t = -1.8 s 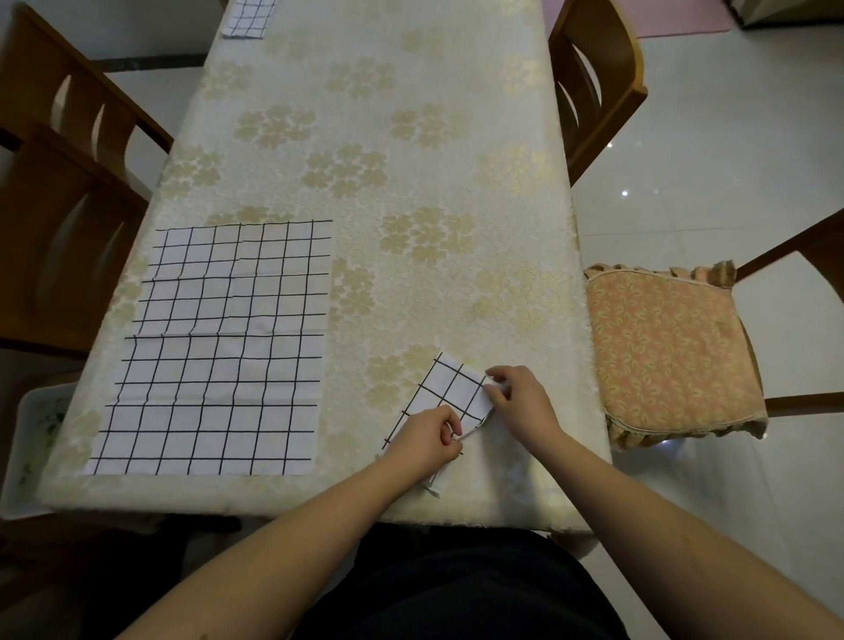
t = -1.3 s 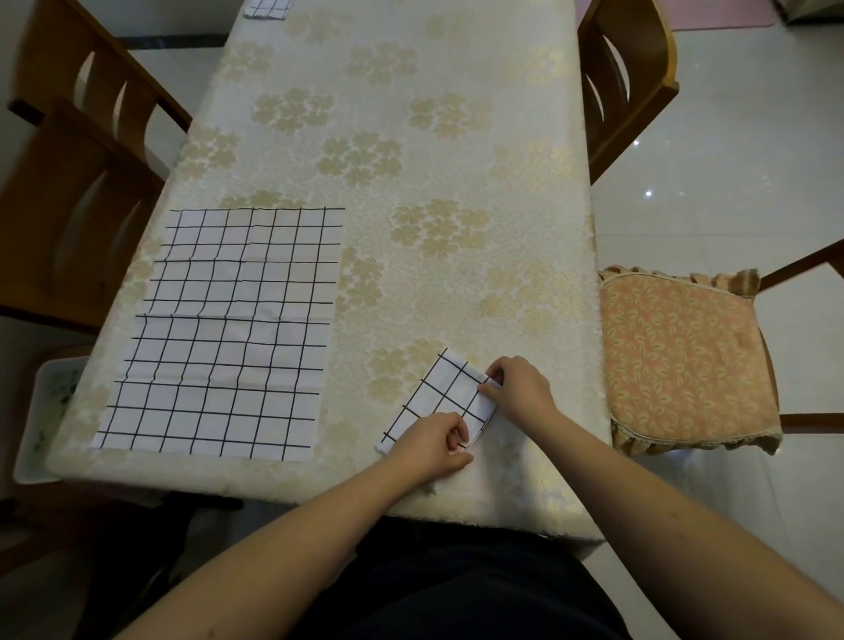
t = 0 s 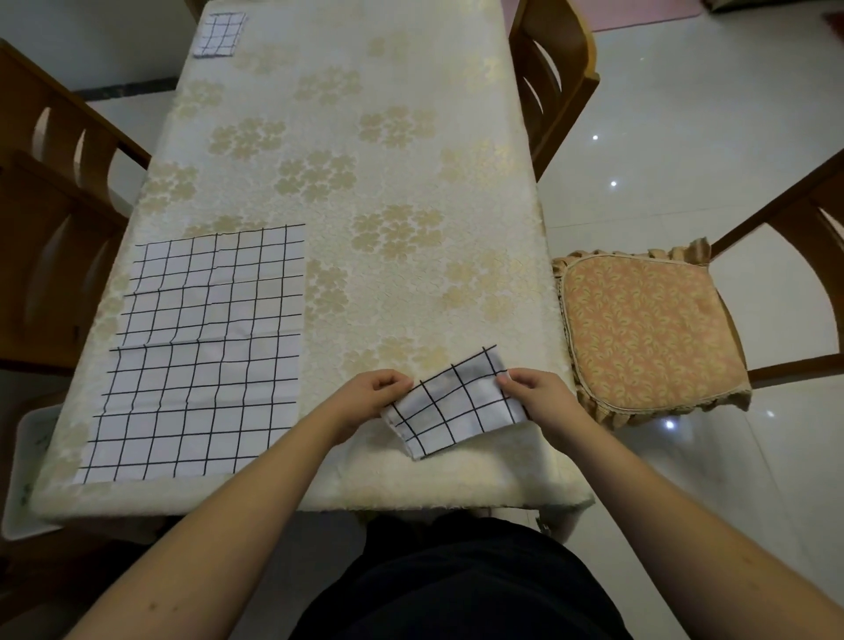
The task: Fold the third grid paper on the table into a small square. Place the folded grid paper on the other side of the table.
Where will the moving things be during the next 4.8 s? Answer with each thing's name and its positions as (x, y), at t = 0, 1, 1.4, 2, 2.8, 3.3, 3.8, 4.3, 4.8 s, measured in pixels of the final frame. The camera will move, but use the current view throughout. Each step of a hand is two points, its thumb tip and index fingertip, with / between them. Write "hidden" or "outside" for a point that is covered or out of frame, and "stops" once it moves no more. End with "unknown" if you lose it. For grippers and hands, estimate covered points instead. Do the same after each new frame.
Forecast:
small folded white grid paper: (455, 404) (421, 474) (480, 545) outside outside outside outside outside outside
left hand: (412, 381)/(413, 393) (356, 434)/(371, 431) (423, 473)/(426, 477) outside outside outside outside outside outside
right hand: (497, 377)/(491, 386) (492, 490)/(477, 488) (563, 598)/(550, 584) outside outside outside outside outside outside

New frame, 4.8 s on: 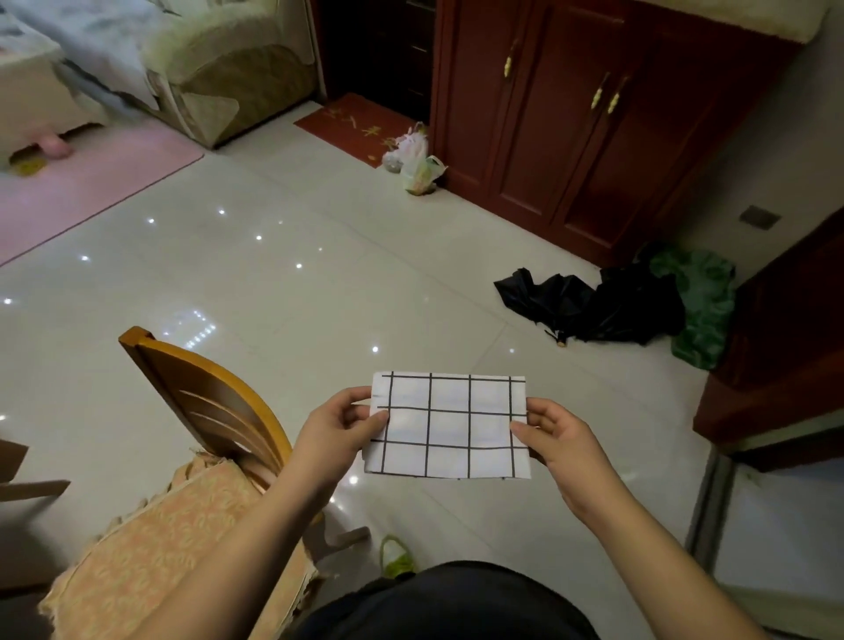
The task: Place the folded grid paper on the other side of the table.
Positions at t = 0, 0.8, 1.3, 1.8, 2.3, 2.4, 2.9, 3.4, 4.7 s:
small folded white grid paper: (448, 426) (396, 291) (372, 257) (288, 250) (211, 222) (200, 217) (141, 177) (15, 201) outside
left hand: (385, 412)/(384, 392) (345, 296)/(339, 286) (328, 271)/(321, 265) (246, 274)/(238, 268) (171, 247)/(160, 243) (161, 241)/(149, 237) (102, 194)/(88, 195) outside outside
right hand: (512, 426)/(510, 404) (438, 276)/(433, 264) (406, 236)/(397, 226) (316, 222)/(307, 216) (240, 196)/(227, 189) (227, 192)/(214, 186) (164, 158)/(150, 155) (39, 175)/(20, 171) outside

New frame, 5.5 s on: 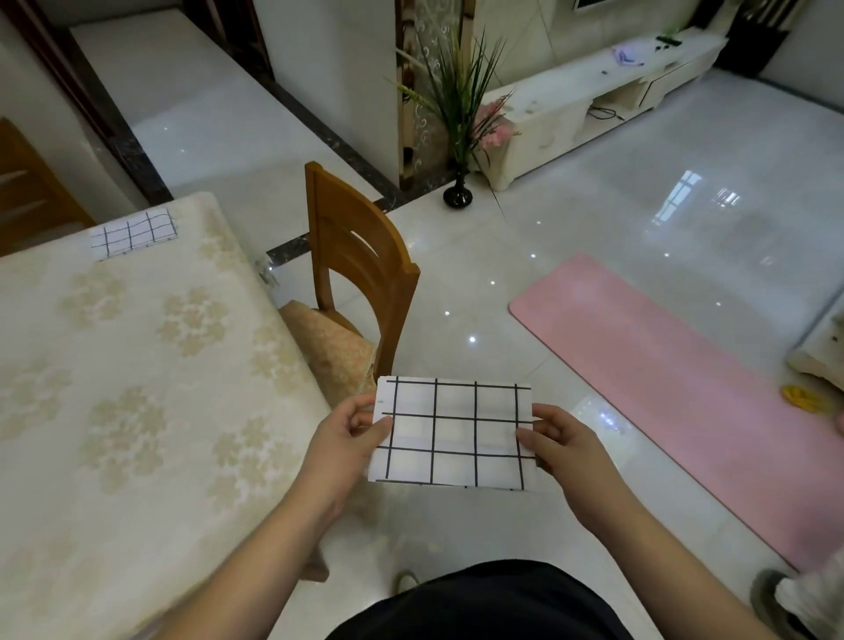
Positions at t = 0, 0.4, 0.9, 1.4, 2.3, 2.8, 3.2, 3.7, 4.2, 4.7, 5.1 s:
small folded white grid paper: (454, 433) (494, 333) (534, 239) (474, 181) (437, 108) (395, 100) (337, 93) (282, 94) (224, 78) (172, 102) (114, 130)
left hand: (390, 418)/(390, 396) (441, 321)/(438, 305) (490, 227)/(488, 218) (434, 177)/(433, 167) (407, 106)/(402, 101) (369, 103)/(361, 100) (311, 100)/(303, 96) (259, 103)/(250, 102) (204, 83)/(195, 84) (164, 116)/(153, 115) (117, 149)/(107, 151)
right hand: (517, 430)/(519, 407) (547, 331)/(546, 314) (576, 239)/(572, 226) (511, 172)/(507, 164) (461, 99)/(455, 95) (416, 87)/(410, 82) (354, 75)/(347, 71) (297, 76)/(288, 75) (235, 66)/(225, 65) (170, 86)/(160, 89) (98, 112)/(88, 113)

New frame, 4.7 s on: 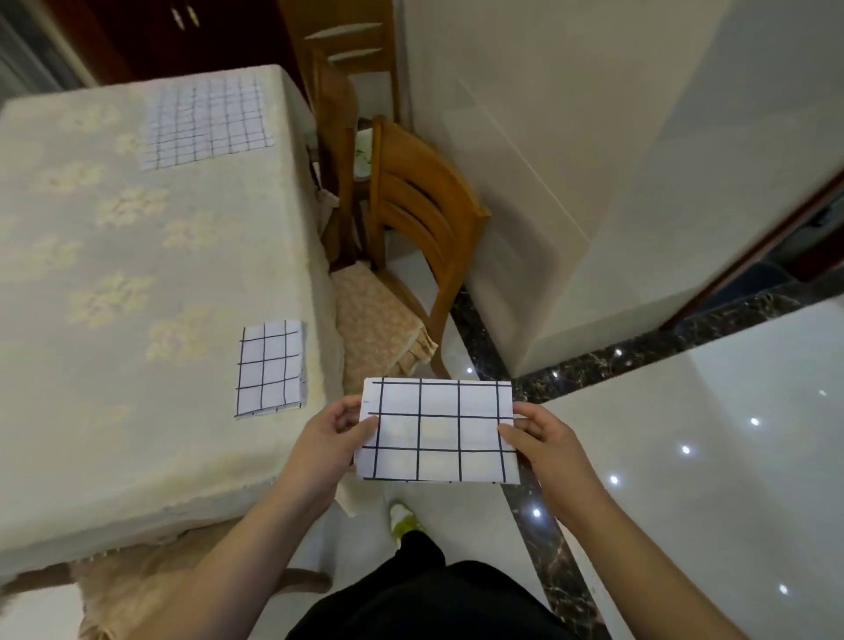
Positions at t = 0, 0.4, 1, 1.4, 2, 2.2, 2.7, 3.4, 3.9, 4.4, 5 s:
small folded white grid paper: (438, 430) (369, 342) (303, 324) (283, 355) (273, 362) stops
left hand: (372, 418)/(377, 400) (310, 351)/(312, 338) (269, 358)/(262, 354) (266, 407)/(265, 401) (260, 407)/(257, 411) (250, 402)/(242, 417) (288, 371)/(254, 384) (293, 380)/(244, 414) (261, 394)/(223, 407) (324, 504)/(291, 536) outside
right hand: (502, 426)/(500, 405) (417, 318)/(413, 305) (321, 288)/(314, 286) (284, 316)/(278, 315) (266, 325)/(259, 325) (260, 318)/(252, 315) (272, 357)/(246, 352) (264, 340)/(233, 332) (266, 334)/(238, 335) (307, 423)/(288, 427) outside

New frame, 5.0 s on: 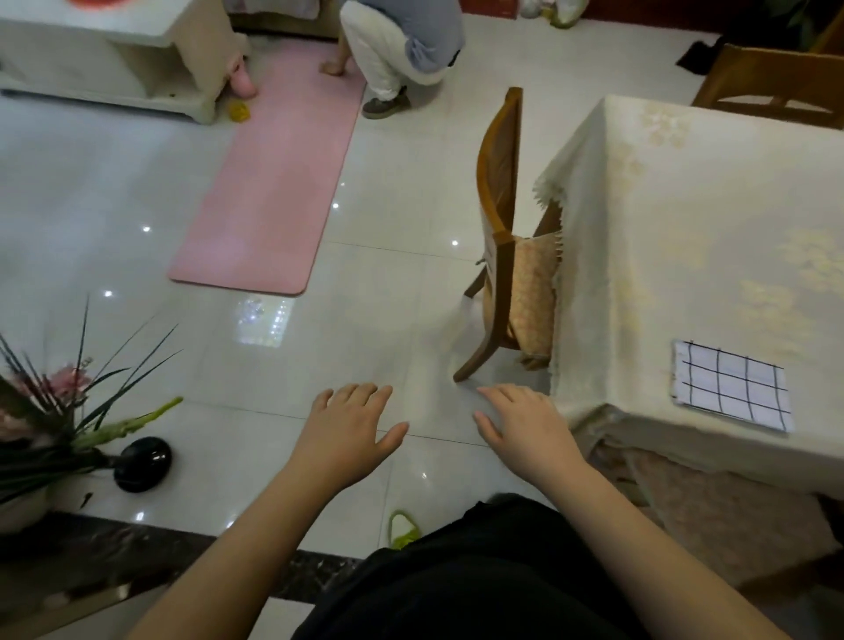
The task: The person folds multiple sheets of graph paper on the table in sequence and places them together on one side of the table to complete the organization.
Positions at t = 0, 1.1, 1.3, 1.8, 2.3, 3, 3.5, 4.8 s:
left hand: (405, 421)/(390, 380) (377, 222)/(374, 221) (356, 187)/(356, 194) (326, 94)/(344, 112) (417, 75)/(423, 90) (514, 2)/(513, 36) outside outside
right hand: (474, 409)/(478, 382) (405, 230)/(412, 217) (390, 198)/(401, 183) (371, 129)/(387, 129) (437, 107)/(455, 104) (524, 46)/(539, 54) outside outside

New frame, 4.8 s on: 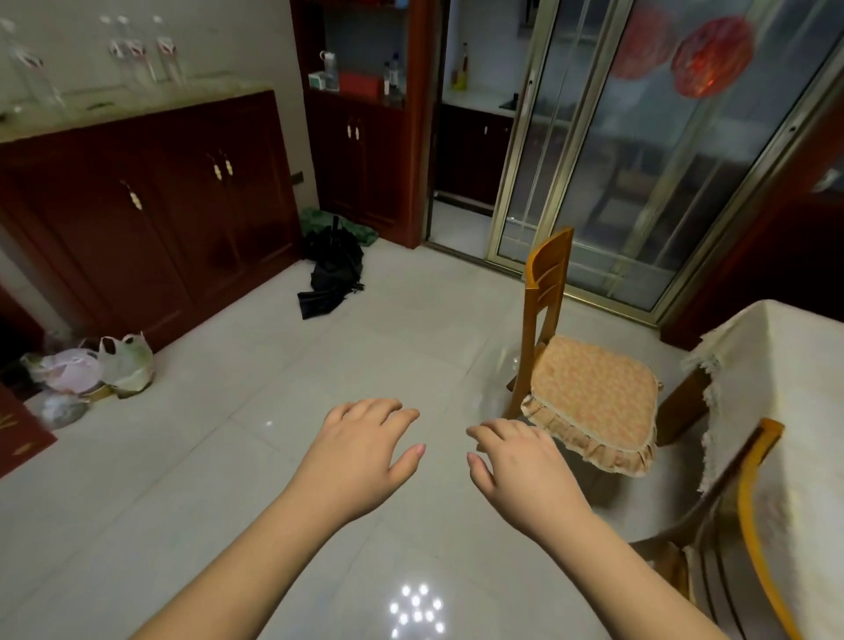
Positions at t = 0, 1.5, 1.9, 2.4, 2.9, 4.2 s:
left hand: (420, 444)/(411, 418) (419, 211)/(421, 218) (428, 194)/(433, 202) (473, 172)/(477, 185) (489, 155)/(495, 168) (615, 159)/(622, 175)
right hand: (468, 449)/(464, 424) (436, 230)/(440, 237) (441, 213)/(447, 222) (482, 194)/(485, 203) (498, 178)/(501, 187) (618, 178)/(628, 187)

